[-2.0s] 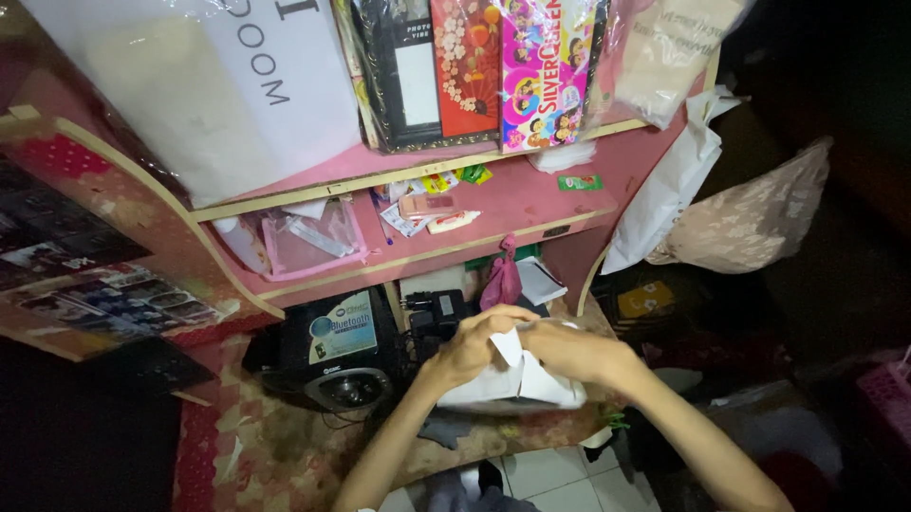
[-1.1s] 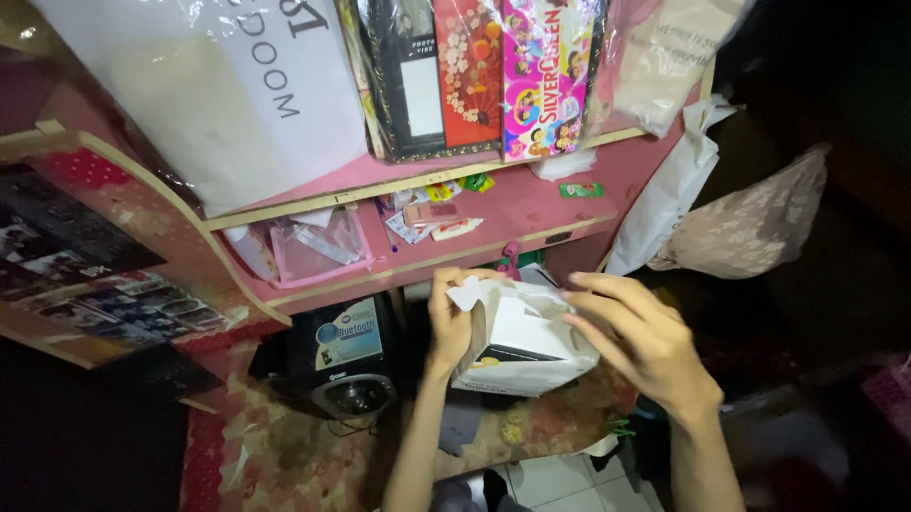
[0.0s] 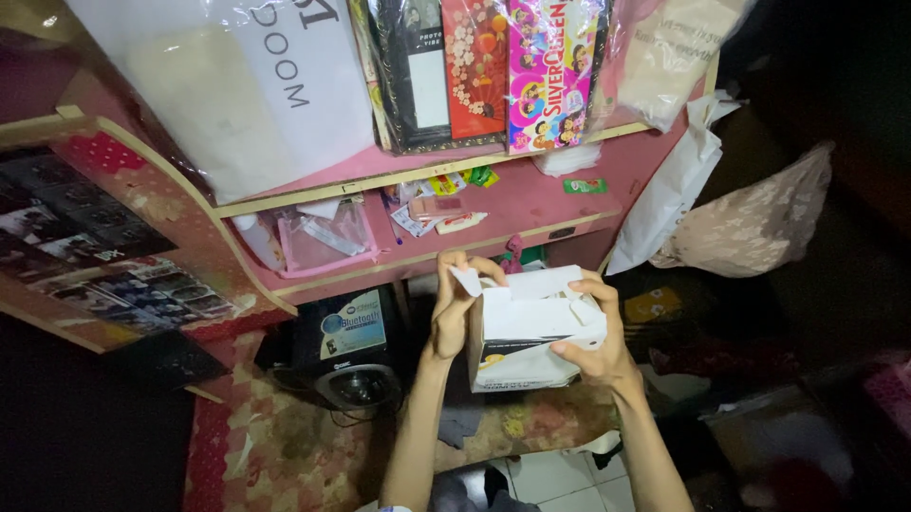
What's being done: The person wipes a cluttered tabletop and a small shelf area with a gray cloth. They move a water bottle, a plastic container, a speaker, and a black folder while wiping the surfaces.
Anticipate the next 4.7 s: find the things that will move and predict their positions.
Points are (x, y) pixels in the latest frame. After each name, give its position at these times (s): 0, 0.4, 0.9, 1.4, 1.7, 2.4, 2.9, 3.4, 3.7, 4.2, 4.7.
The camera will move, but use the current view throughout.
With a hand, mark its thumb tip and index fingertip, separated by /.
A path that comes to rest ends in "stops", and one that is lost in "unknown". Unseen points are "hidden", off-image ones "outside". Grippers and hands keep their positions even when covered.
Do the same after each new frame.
white cardboard box: (535, 333) (540, 327) (556, 296) (578, 198) (553, 175) (529, 180) stops
green sachet: (584, 186) (584, 186) (584, 186) (584, 186) (584, 186) (573, 179) (528, 211) (469, 191) (474, 182) (488, 186) (456, 194)
white sachets: (413, 219) (413, 219) (413, 219) (413, 219) (413, 219) (413, 219) (402, 212) (405, 210) (410, 199) hidden hidden
left hand: (474, 281)/(468, 272) (499, 286)/(517, 289) (551, 301)/(557, 251) (501, 220)/(498, 197) (499, 207)/(495, 179) (500, 194)/(495, 180) (427, 236)/(418, 216) (422, 226)/(416, 207) (407, 225)/(411, 203) (457, 184)/(457, 178) (461, 215)/(454, 213)
right hand: (548, 347)/(574, 291) (552, 338)/(585, 288) (569, 318)/(593, 266) (553, 223)/(586, 188) (523, 186)/(558, 144) (566, 189)/(574, 166) (547, 221)/(544, 216) (457, 232)/(451, 220) (480, 220)/(469, 210) (485, 232)/(474, 218) (457, 205)/(474, 204)

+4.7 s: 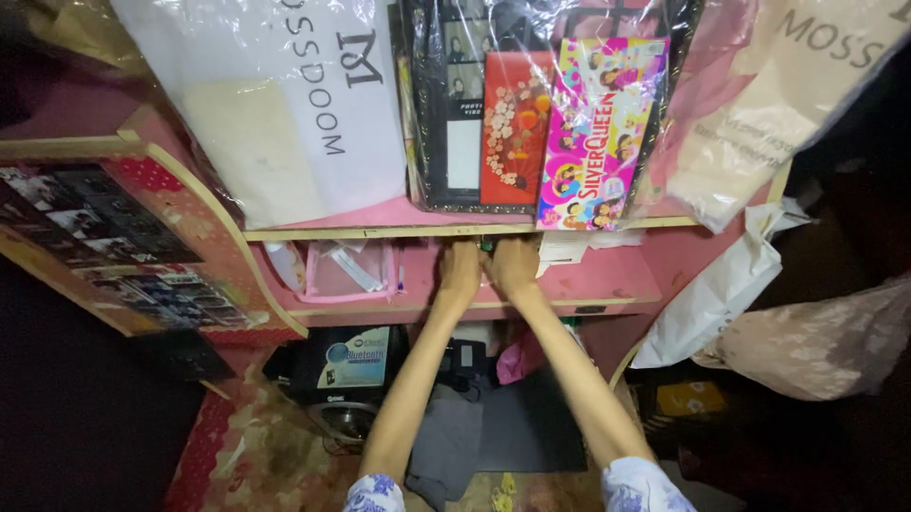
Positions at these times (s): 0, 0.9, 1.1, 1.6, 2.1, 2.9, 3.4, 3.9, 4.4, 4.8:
gray cloth: (447, 441) (447, 441) (447, 441) (447, 441) (436, 450) (563, 480) (408, 455) (347, 372) (320, 367) (279, 390)
small black speaker: (282, 364) (282, 364) (282, 364) (282, 364) (282, 364) (282, 364) (282, 364) (270, 388) (263, 379) (238, 385)
left hand: (491, 266)/(484, 262) (480, 248)/(483, 254) (475, 246)/(479, 253) (423, 299)/(427, 286) (356, 389)/(362, 375) (326, 450)/(331, 431) (376, 445)/(370, 424) (234, 412)/(241, 385) (284, 409)/(285, 384) (285, 422)/(289, 402)
right hand: (488, 255)/(506, 257) (500, 229)/(499, 224) (500, 233)/(499, 226) (490, 271)/(508, 284) (406, 473)/(423, 423) (556, 471)/(575, 445) (400, 463)/(398, 409) (345, 413)/(337, 365) (307, 400)/(311, 369) (266, 420)/(250, 384)

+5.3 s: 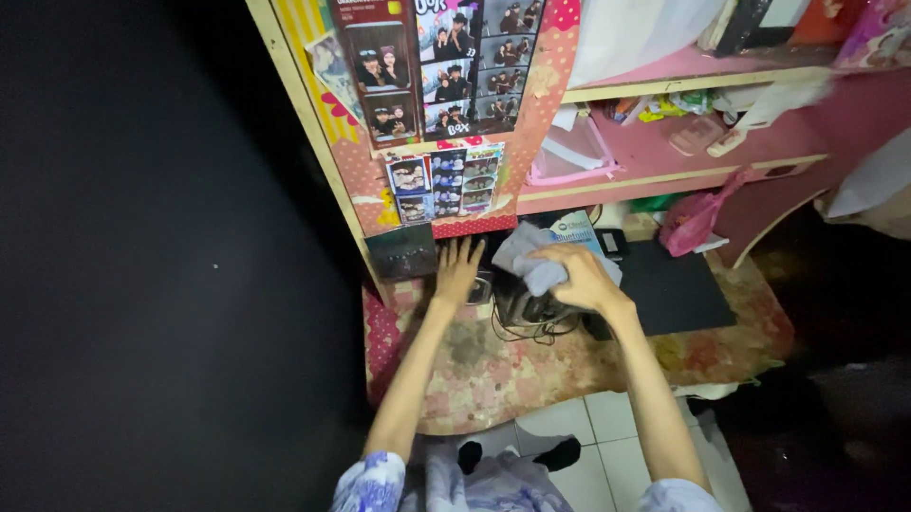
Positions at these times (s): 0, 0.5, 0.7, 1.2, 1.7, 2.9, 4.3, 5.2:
gray cloth: (538, 260) (550, 255) (564, 244) (512, 257) (515, 285) outside (356, 264) (433, 221)
left hand: (476, 282)/(480, 240) (487, 290)/(471, 250) (489, 302)/(474, 260) (462, 300)/(473, 278) (398, 201)/(405, 185) (392, 107)/(374, 58) (315, 159)/(285, 118) (382, 174)/(398, 148)
right hand: (556, 286)/(530, 254) (562, 277)/(541, 246) (554, 258)/(545, 227) (531, 278)/(511, 250) (528, 299)/(515, 269) (477, 52)/outside (342, 285)/(328, 276) (433, 222)/(414, 204)

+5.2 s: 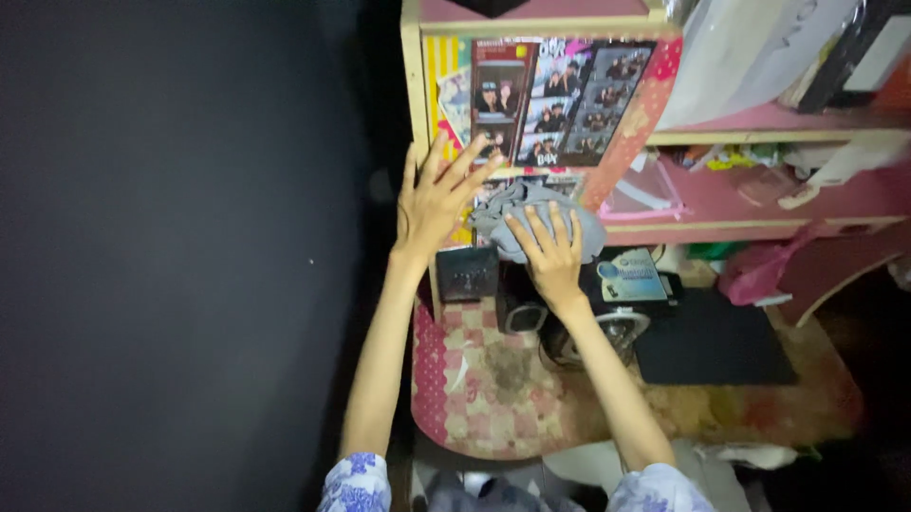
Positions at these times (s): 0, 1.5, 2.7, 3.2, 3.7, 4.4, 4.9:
gray cloth: (538, 225) (525, 409) stops
white paper scrap: (458, 373) (489, 339) outside outside outside hidden hidden
left hand: (484, 182)/(507, 159) (483, 360)/(484, 347) outside outside outside outside outside
right hand: (523, 232)/(508, 213) (496, 347)/(492, 331) outside outside outside outside outside

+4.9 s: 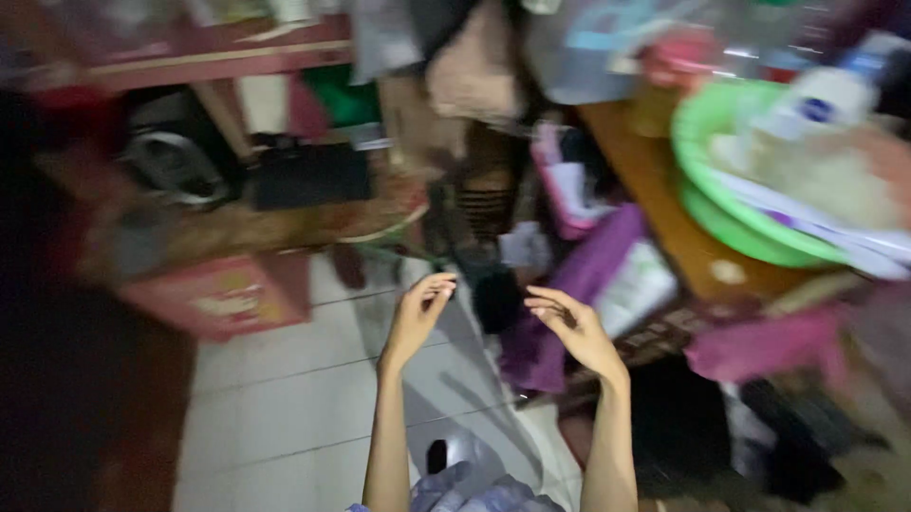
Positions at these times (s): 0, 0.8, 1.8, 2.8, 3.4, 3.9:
gray cloth: (139, 239) (139, 239) (125, 218) (96, 212) (137, 215) (297, 187)
left hand: (450, 294)/(457, 279) (120, 371)/(122, 355) (122, 261)/(112, 249) (113, 274)/(99, 241) (125, 280)/(99, 239) (243, 234)/(230, 240)
right hand: (542, 316)/(531, 292) (212, 302)/(195, 292) (118, 250)/(125, 223) (104, 247)/(111, 228) (155, 250)/(149, 240) (315, 219)/(309, 212)

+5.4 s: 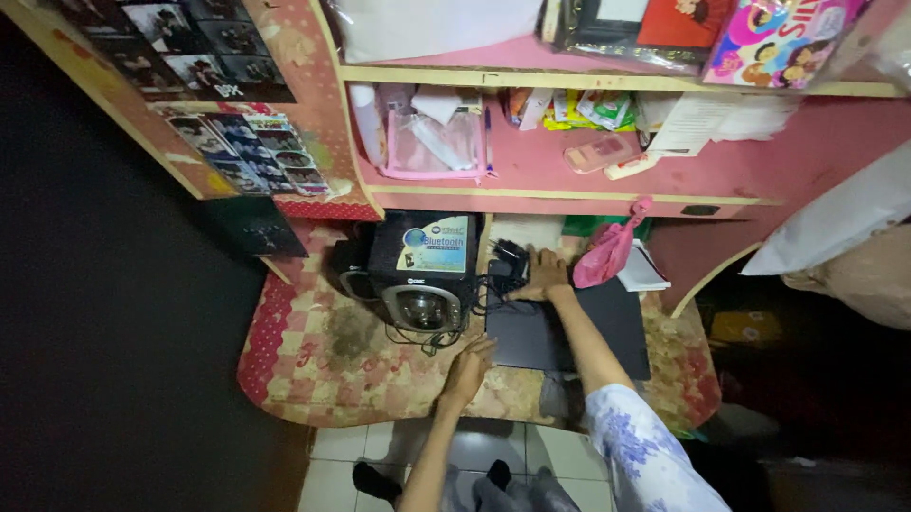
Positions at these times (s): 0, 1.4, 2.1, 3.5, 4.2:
black power adapter with cable: (512, 265) (500, 340) (424, 258) (420, 252) (439, 251)
left hand: (492, 362)/(500, 346) (483, 317)/(486, 313) (394, 234)/(381, 240) (404, 230)/(408, 210) (415, 268)/(434, 259)
right hand: (507, 297)/(529, 249) (513, 350)/(513, 321) (440, 268)/(459, 258) (411, 273)/(460, 266) (466, 252)/(475, 234)

